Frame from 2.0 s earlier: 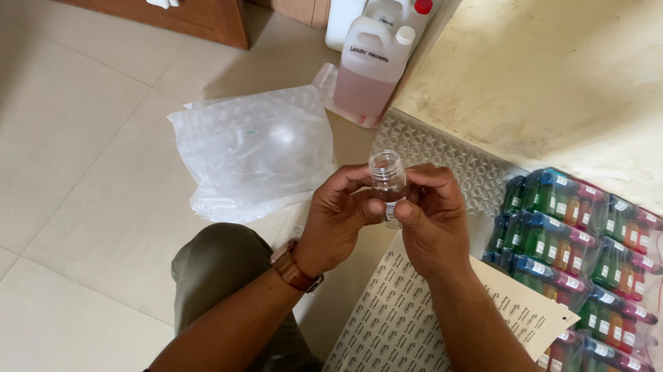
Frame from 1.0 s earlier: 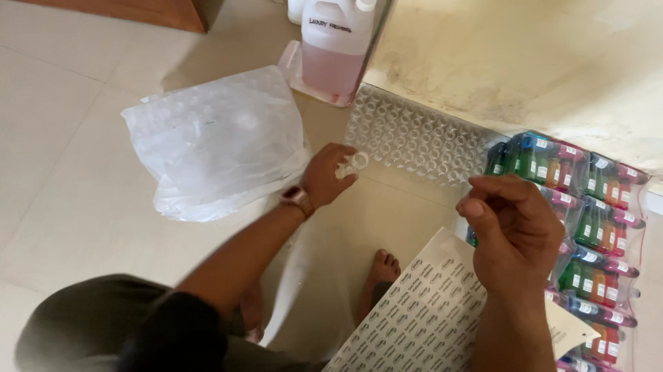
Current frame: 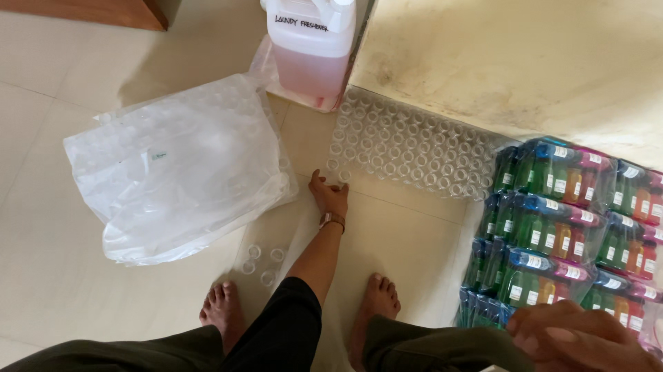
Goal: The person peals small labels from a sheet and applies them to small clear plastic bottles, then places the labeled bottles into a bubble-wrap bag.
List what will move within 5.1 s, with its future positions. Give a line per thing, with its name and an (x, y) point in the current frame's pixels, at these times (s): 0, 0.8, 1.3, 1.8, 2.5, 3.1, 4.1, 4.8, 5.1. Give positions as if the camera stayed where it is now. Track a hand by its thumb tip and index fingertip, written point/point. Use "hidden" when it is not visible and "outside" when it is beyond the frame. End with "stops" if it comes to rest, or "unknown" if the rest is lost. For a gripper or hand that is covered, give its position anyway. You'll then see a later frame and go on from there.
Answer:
small clear plastic bottle: hidden hidden hidden hidden hidden (272, 346) (280, 260) (320, 249) (319, 244)
small white label: hidden hidden hidden hidden hidden hidden (358, 369) (337, 318) (346, 311)
left hand: (348, 192)/(319, 175) (355, 195)/(323, 177) (232, 217)/(223, 213) (172, 199)/(167, 177) (199, 206)/(207, 183) (299, 329)/(323, 299) (274, 246)/(293, 178) (316, 297)/(316, 194) (319, 290)/(329, 221)
right hand: outside/(549, 332) (530, 354)/(525, 309) (399, 311)/(401, 290) (374, 289)/(374, 266) (333, 317)/(325, 296) (366, 324)/(361, 324) outside (355, 325)/(357, 320) (362, 318)/(366, 312)

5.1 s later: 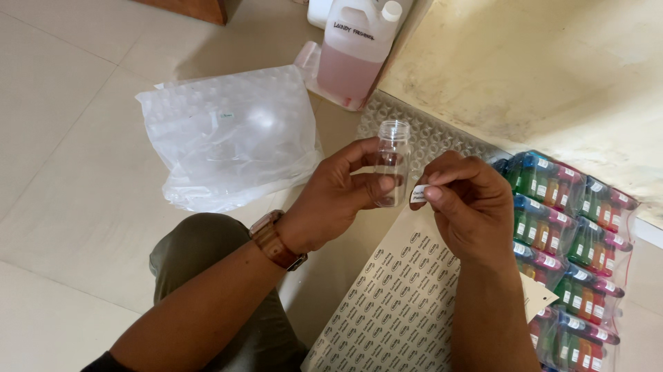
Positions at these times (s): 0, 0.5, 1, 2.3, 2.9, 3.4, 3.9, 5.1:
small clear plastic bottle: (392, 163) (392, 167) (389, 171) (387, 174) (389, 175) (390, 178) (390, 184) (391, 276)
printed label sheet: (414, 305) (414, 305) (414, 305) (414, 305) (414, 305) (414, 305) (414, 305) (430, 359)
small white label: (420, 193) (409, 203) (400, 200) (393, 198) (394, 198) (392, 194) (388, 202) hidden
left hand: (393, 190)/(396, 152) (383, 181)/(391, 149) (378, 187)/(387, 157) (373, 190)/(382, 155) (376, 191)/(385, 156) (388, 204)/(388, 162) (387, 209)/(392, 166) (395, 287)/(411, 267)
right hand: (429, 198)/(435, 190) (413, 208)/(420, 198) (402, 207)/(426, 162) (394, 208)/(435, 156) (394, 204)/(432, 161) (391, 209)/(427, 165) (384, 216)/(408, 175) outside

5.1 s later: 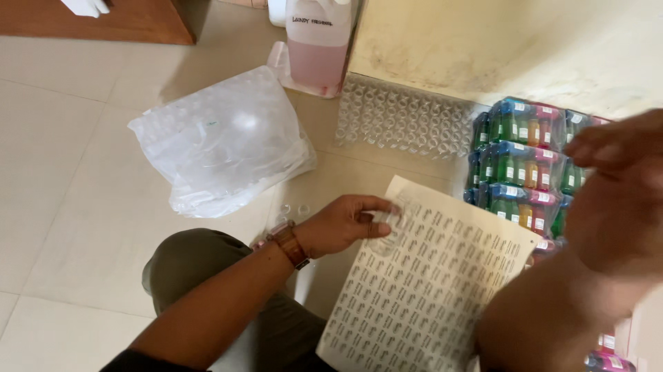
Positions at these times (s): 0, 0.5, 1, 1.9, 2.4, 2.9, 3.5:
small clear plastic bottle: (385, 229) (375, 111) (370, 36) (374, 32) (387, 39) hidden hidden
printed label sheet: (425, 284) (419, 163) (404, 51) (409, 79) (417, 105) (403, 118) (365, 174)
small white label: hidden (370, 128) (362, 53) (366, 49) hidden hidden hidden
left hand: (389, 237)/(402, 218) (367, 126)/(383, 108) (359, 48)/(378, 30) (363, 45)/(383, 29) (376, 57)/(396, 35) (297, 173)/(296, 160) (267, 284)/(259, 270)

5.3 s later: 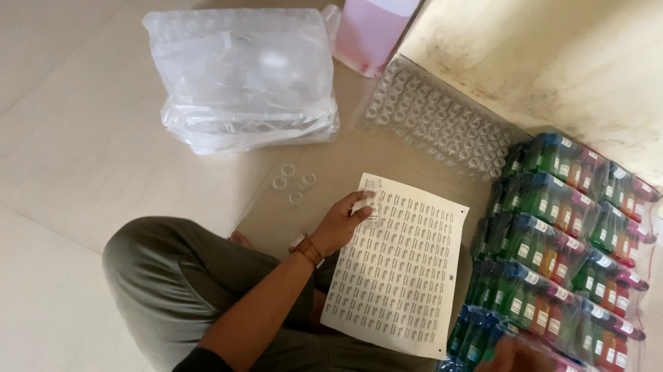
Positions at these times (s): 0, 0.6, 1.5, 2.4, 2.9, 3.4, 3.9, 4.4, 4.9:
small clear plastic bottle: (371, 203) (396, 186) (409, 154) (396, 135) (394, 128) stops
small clear plastic bottle: (308, 181) (308, 181) (308, 181) (308, 181) (308, 181) (329, 178) (389, 159) (408, 144) (403, 138)
printed label sheet: (396, 266) (329, 264) (336, 191) stops
left hand: (370, 210)/(371, 197) (390, 182)/(386, 198) (277, 224)/(282, 185) (317, 182)/(311, 179) (313, 199)/(315, 178) (328, 189)/(329, 177) (386, 168)/(385, 155) (322, 174)/(317, 151) (287, 195)/(288, 173)

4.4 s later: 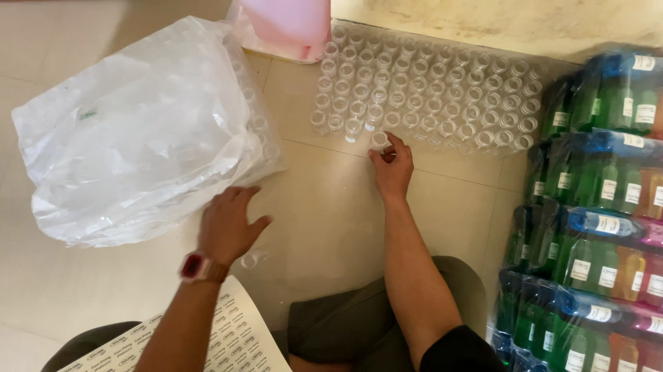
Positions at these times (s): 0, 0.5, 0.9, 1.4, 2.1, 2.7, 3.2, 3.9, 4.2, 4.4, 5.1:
small clear plastic bottle: (237, 232) (239, 233) (238, 233) (262, 220) (427, 155) (413, 149) (410, 147) (409, 141) stops
small clear plastic bottle: hidden hidden hidden hidden (374, 169) (388, 145) (389, 142) stops
small clear plastic bottle: (252, 259) (252, 259) (252, 259) (252, 259) (252, 259) (252, 259) (252, 259) (252, 259) (252, 259) (279, 244) (375, 191)
left hand: (270, 225)/(260, 195) (245, 254)/(244, 223) (245, 249)/(246, 224) (272, 236)/(265, 212) (378, 183)/(378, 162) (385, 161)/(392, 141) (386, 156)/(393, 133) (395, 174)/(391, 156) (388, 178)/(387, 161) (345, 203)/(334, 184) (378, 216)/(360, 181)
right hand: (372, 157)/(385, 140) (368, 155)/(383, 139) (371, 166)/(383, 158) (292, 243)/(282, 213) (414, 170)/(430, 154) (402, 165)/(418, 150) (400, 161)/(415, 146) (397, 161)/(415, 144) (401, 169)/(420, 152) (421, 174)/(444, 163) (377, 207)/(381, 192)

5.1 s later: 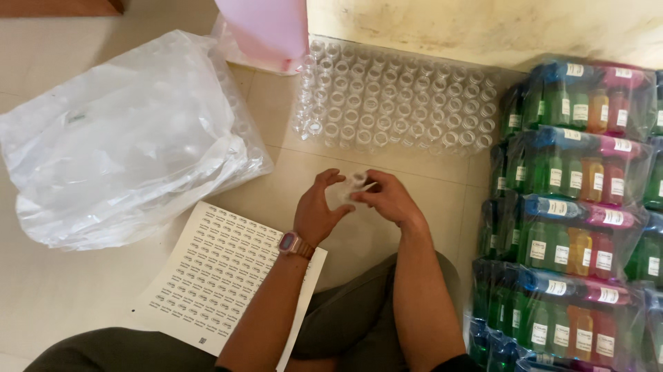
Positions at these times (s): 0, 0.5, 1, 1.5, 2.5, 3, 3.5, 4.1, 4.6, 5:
small clear plastic bottle: (352, 188) (384, 163) hidden hidden hidden hidden hidden hidden hidden hidden
printed label sheet: (233, 284) (233, 284) (242, 286) (189, 306) outside outside outside (254, 283) stops
left hand: (355, 210)/(337, 177) (185, 262)/(162, 248) (213, 251)/(204, 238) (151, 331)/(122, 288) outside outside outside (210, 299)/(206, 257) (221, 240)/(202, 238) (87, 228)/(66, 212)
right hand: (354, 202)/(358, 189) (388, 157)/(411, 146) (327, 241)/(333, 228) (337, 259)/(328, 239) (146, 287)/(149, 238) (192, 228)/(206, 191) (235, 266)/(236, 242) (342, 261)/(345, 247) (342, 236)/(368, 202) (217, 172)/(212, 133)

